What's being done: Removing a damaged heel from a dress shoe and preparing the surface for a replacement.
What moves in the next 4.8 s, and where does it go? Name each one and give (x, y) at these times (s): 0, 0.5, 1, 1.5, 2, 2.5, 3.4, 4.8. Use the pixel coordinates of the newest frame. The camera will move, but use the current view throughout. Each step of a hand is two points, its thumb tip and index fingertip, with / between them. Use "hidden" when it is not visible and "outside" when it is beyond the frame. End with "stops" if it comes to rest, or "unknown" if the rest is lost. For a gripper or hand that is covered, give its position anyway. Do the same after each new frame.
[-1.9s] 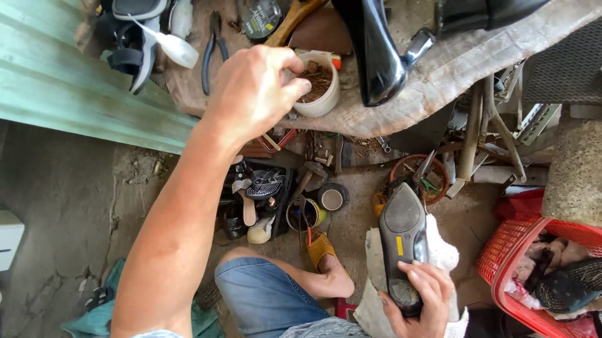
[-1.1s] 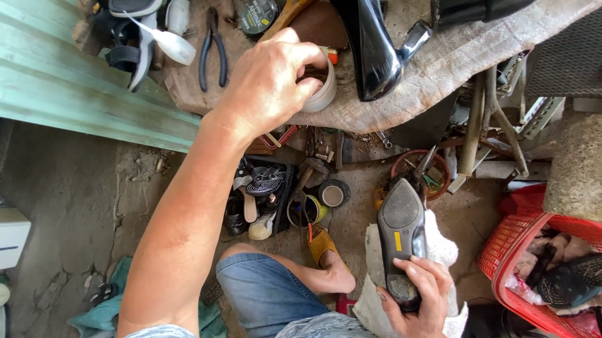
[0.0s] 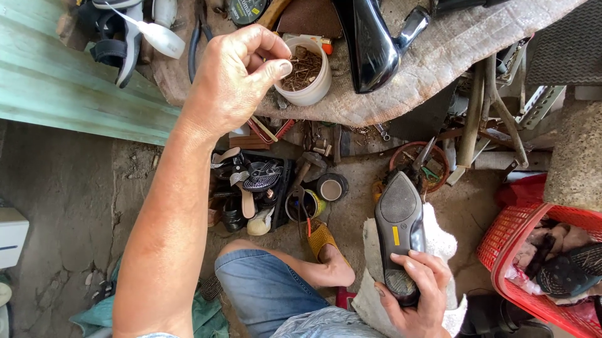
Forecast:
small nail: (294, 60) (288, 57) (334, 164) (378, 267) hidden hidden (320, 180) (413, 298)
left hand: (287, 66)/(287, 64) (282, 57)/(287, 54) (318, 124)/(319, 117) (371, 270)/(374, 256) (267, 101)/(273, 99) (269, 51)/(270, 52) (319, 192)/(312, 178) (409, 296)/(412, 295)
right hand: (380, 285)/(405, 262) (379, 285)/(404, 262) (382, 288)/(406, 260) (393, 301)/(417, 276) (389, 300)/(413, 274) (387, 295)/(410, 267) (387, 296)/(410, 264) (401, 317)/(415, 280)

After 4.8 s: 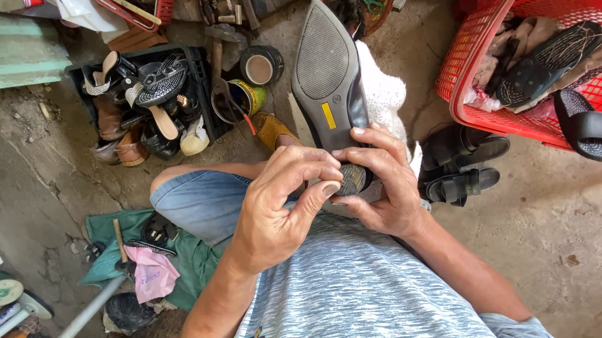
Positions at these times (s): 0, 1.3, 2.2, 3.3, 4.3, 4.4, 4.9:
black pointed dress shoe: (331, 101) (332, 102) (327, 103) (314, 112) (313, 120) (316, 123) (320, 121)
metal pincers with a red handle: (231, 105) (231, 105) (227, 105) (295, 226) (294, 242) (294, 266) (274, 243)
left hand: (332, 183)/(338, 179) (346, 193)/(339, 187) (267, 123)/(223, 113) (273, 267)/(277, 250) (285, 282)/(301, 255) (273, 297)/(284, 276) (266, 285)/(264, 259)
right hand: (337, 204)/(349, 154) (353, 193)/(351, 183) (358, 193)/(355, 189) (338, 193)/(336, 192) (343, 200)/(334, 199) (341, 199)/(335, 199) (331, 211)/(338, 188)

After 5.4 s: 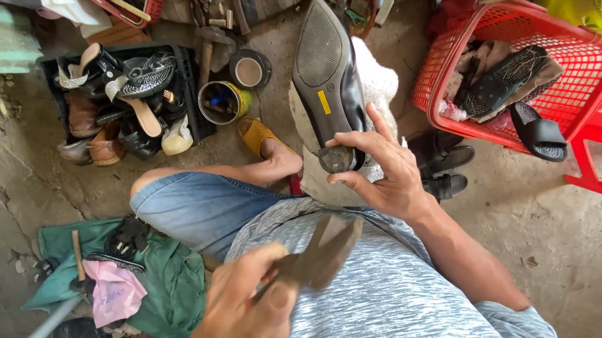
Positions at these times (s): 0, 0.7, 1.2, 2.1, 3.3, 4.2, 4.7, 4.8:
black pointed dress shoe: (326, 89) (329, 94) (333, 95) (334, 97) (329, 105) (339, 57) (336, 59) (336, 65)
metal pincers with a red handle: (306, 265) (316, 193) (259, 252) (308, 200) (309, 197) (196, 113) (210, 106) (212, 109)
left hand: (291, 232)/(307, 205) (289, 242)/(303, 217) (255, 296)/(255, 274) (288, 237)/(298, 221) (284, 244)/(287, 219) (197, 129)/(190, 114) (227, 115)/(204, 102) (231, 117)/(206, 104)
right hand: (334, 178)/(340, 137) (336, 181)/(348, 126) (342, 184)/(359, 120) (342, 182)/(363, 117) (332, 191)/(357, 122) (358, 153)/(364, 138) (346, 160)/(369, 108) (343, 161)/(361, 110)

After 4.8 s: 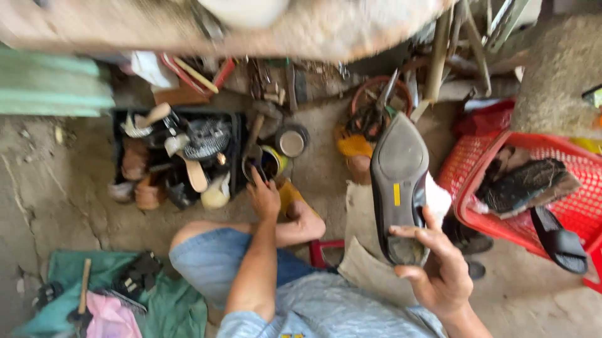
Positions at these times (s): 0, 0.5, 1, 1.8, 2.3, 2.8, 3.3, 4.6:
black pointed dress shoe: (400, 188) (395, 190) (398, 194) (399, 197) (400, 196) (402, 197) (407, 201) (417, 205)
small nail: hidden hidden hidden hidden outside (418, 274) (416, 258) (420, 268)
left hand: (270, 180)/(250, 166) (154, 89)/(166, 84) outside outside outside (404, 276)/(398, 282) (409, 257)/(412, 259) (417, 268)/(414, 273)
right hand: (399, 273)/(421, 233) (392, 267)/(409, 227) (391, 269)/(403, 231) (391, 271)/(404, 231) (394, 269)/(406, 231) (401, 281)/(432, 233) (406, 290)/(420, 252) (426, 278)/(418, 264)

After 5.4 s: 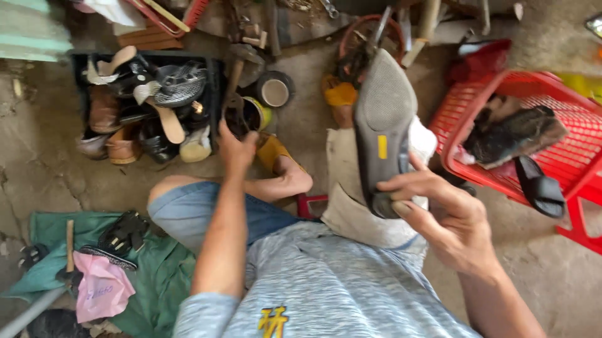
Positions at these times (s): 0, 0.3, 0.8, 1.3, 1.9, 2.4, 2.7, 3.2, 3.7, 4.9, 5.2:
black pointed dress shoe: (386, 134) (384, 135) (391, 135) (387, 146) (384, 149) (409, 138) (452, 121) (442, 123) (448, 122) (425, 113) (439, 128)
metal pincers with a red handle: (236, 119) (239, 121) (239, 127) (372, 227) (359, 239) (330, 228) (363, 235) (372, 279) (361, 281) (303, 290) (367, 227)
left hand: (254, 132)/(224, 117) (261, 137)/(226, 117) (256, 157)/(237, 126) (346, 269)/(364, 248) (345, 282)/(356, 257) (329, 270)/(322, 239) (340, 271)/(359, 262) (336, 289)/(372, 300) (344, 292)/(363, 296) (324, 316)/(319, 296) (345, 266)/(356, 254)
right hand: (399, 206)/(396, 200) (398, 207)/(397, 204) (404, 207)/(397, 201) (403, 214)/(385, 210) (400, 216)/(393, 209) (384, 230)/(400, 201) (394, 209)/(408, 187) (380, 207)/(400, 188) (389, 206)/(402, 190) (362, 195)/(428, 165) (369, 198)/(439, 171)

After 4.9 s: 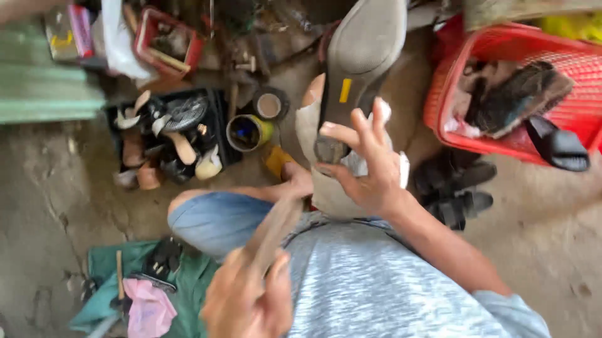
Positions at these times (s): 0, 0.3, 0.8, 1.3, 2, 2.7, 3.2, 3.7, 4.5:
black pointed dress shoe: (354, 80) (363, 87) (360, 88) (356, 97) (347, 98) (342, 98) (342, 97) (339, 99) (355, 88)
metal pincers with a red handle: (266, 242) (314, 181) (289, 201) (313, 198) (302, 207) (309, 199) outside (301, 191) (234, 131)
left hand: (283, 262)/(278, 245) (301, 218)/(299, 199) (291, 237)/(283, 229) (299, 232)/(295, 210) (294, 237)/(283, 219) (294, 238)/(291, 221) (253, 278)/(258, 290) (289, 220)/(277, 196) (239, 136)/(239, 143)
right hand: (326, 167)/(362, 121) (328, 165)/(367, 121) (328, 166)/(371, 118) (328, 167)/(362, 120) (327, 169)/(363, 117) (325, 170)/(360, 121) (322, 175)/(363, 122) (324, 176)/(346, 130) (353, 158)/(365, 130)

